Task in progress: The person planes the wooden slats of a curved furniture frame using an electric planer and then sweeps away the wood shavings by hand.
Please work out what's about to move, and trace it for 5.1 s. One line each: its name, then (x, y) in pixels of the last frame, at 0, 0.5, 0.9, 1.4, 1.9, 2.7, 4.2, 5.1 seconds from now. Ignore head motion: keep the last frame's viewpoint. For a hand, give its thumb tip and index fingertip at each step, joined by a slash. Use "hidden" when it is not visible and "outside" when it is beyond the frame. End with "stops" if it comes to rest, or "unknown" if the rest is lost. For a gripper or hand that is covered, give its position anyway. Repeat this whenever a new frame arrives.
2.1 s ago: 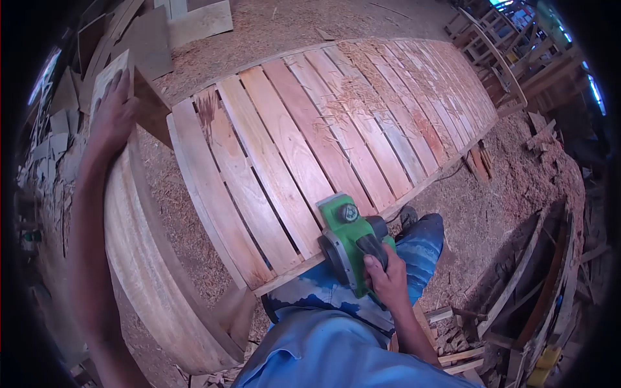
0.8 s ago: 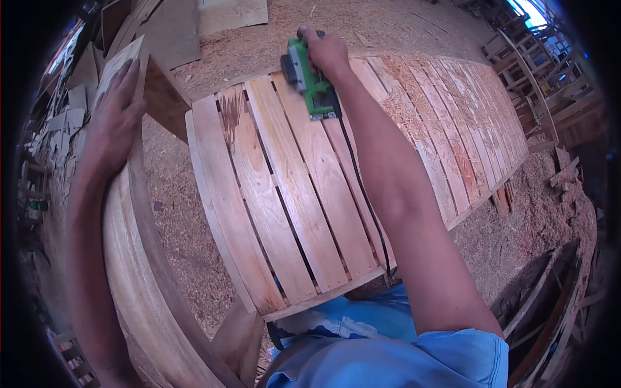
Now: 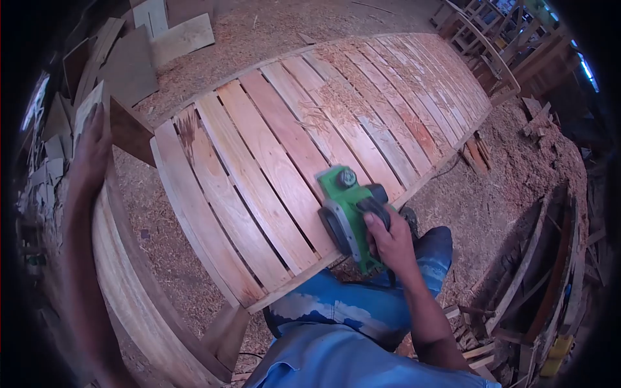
green electric planer: (352, 217) (290, 115) (261, 79) (359, 216) (295, 133) (277, 150) (201, 110) (244, 266)
right hand: (365, 214)/(367, 219) (284, 82)/(291, 101) (251, 45)/(265, 70) (371, 212)/(372, 217) (290, 102)/(299, 125) (269, 114)/(283, 138) (177, 74)/(196, 93) (231, 279)/(257, 270)

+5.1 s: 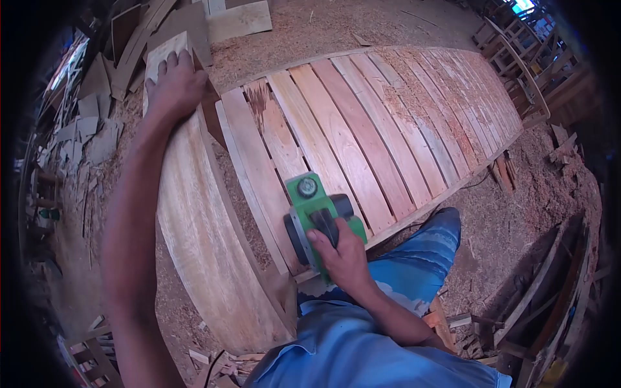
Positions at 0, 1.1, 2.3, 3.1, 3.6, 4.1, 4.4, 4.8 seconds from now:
green electric planer: (319, 223) (280, 75) (497, 223) (491, 233) (486, 207) (472, 150) (490, 132) (496, 108)
left hand: (197, 73)/(182, 56) (194, 76)/(181, 49) (331, 93)/(309, 82) (374, 118)/(358, 98) (342, 107)/(315, 94) (352, 84)/(332, 68) stops
right hand: (309, 233)/(327, 231) (262, 42)/(275, 59) (504, 224)/(501, 222) (505, 226)/(499, 227) (494, 203)/(488, 206) (485, 152)/(478, 157) (501, 123)/(498, 130) (482, 95)/(488, 102)

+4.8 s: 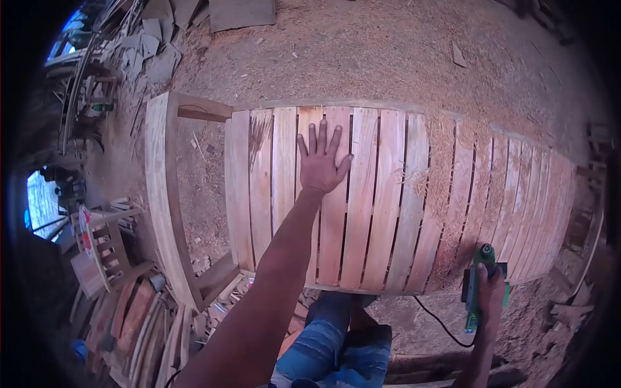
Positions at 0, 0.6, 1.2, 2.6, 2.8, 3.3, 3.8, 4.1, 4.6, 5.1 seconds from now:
green electric planer: (482, 287) (490, 277) (501, 277) (486, 337) (486, 337) (485, 339) (485, 334) (481, 335) (490, 335) (508, 320)
pile of wood shavings: (441, 184) (441, 184) (472, 205) (511, 214) (522, 218) (506, 218) (511, 217) (517, 223) (525, 223) (525, 223)
left hand: (350, 156)/(338, 126) (274, 107)/(246, 105) (497, 170)/(490, 145) (518, 204)/(513, 182) (529, 231)/(532, 209) (475, 238)/(464, 226) (437, 270)/(429, 262) (481, 257)/(470, 252) (523, 206)/(517, 190) (533, 157)/(527, 137)
right hand: (483, 265)/(491, 269) (493, 259)/(498, 258) (495, 268)/(504, 267) (488, 342)/(487, 340) (488, 343)/(486, 341) (487, 344)/(486, 341) (486, 342)/(485, 338) (482, 342)/(481, 340) (490, 344)/(490, 339) (512, 335)/(505, 330)

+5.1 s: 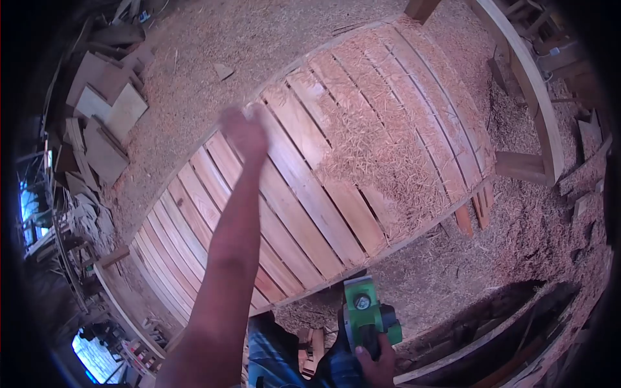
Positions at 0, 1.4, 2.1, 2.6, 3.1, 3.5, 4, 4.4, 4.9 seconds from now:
green electric planer: (367, 318) (295, 268) stops
pile of wood shavings: (374, 155) (408, 151) (409, 126) (400, 103) (396, 91) (398, 91) (402, 102) (394, 120) (393, 120)
left hand: (259, 108)/(230, 105) (289, 91)/(260, 86) stops
right hand: (355, 348)/(371, 332) (374, 224)/(422, 220) (453, 112)/(482, 114) (399, 25)/(425, 18) (370, 17)/(386, 1) (290, 75)/(287, 57) (403, 64)/(412, 46) (383, 109)/(380, 82) (416, 129)/(442, 124)

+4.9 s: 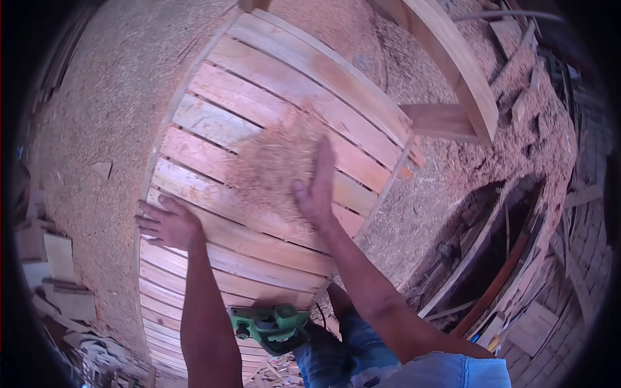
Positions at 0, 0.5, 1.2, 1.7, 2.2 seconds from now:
pile of wood shavings: (277, 167) (284, 172) (297, 159) (430, 237) hidden
left hand: (163, 195)/(138, 203) (167, 194)/(139, 203) (297, 147)/(295, 126) (454, 209)/(447, 193) (251, 213)/(227, 198)
right hand: (305, 175)/(334, 140) (308, 212)/(341, 175) (303, 179)/(332, 148) (471, 222)/(462, 203) (418, 227)/(397, 220)

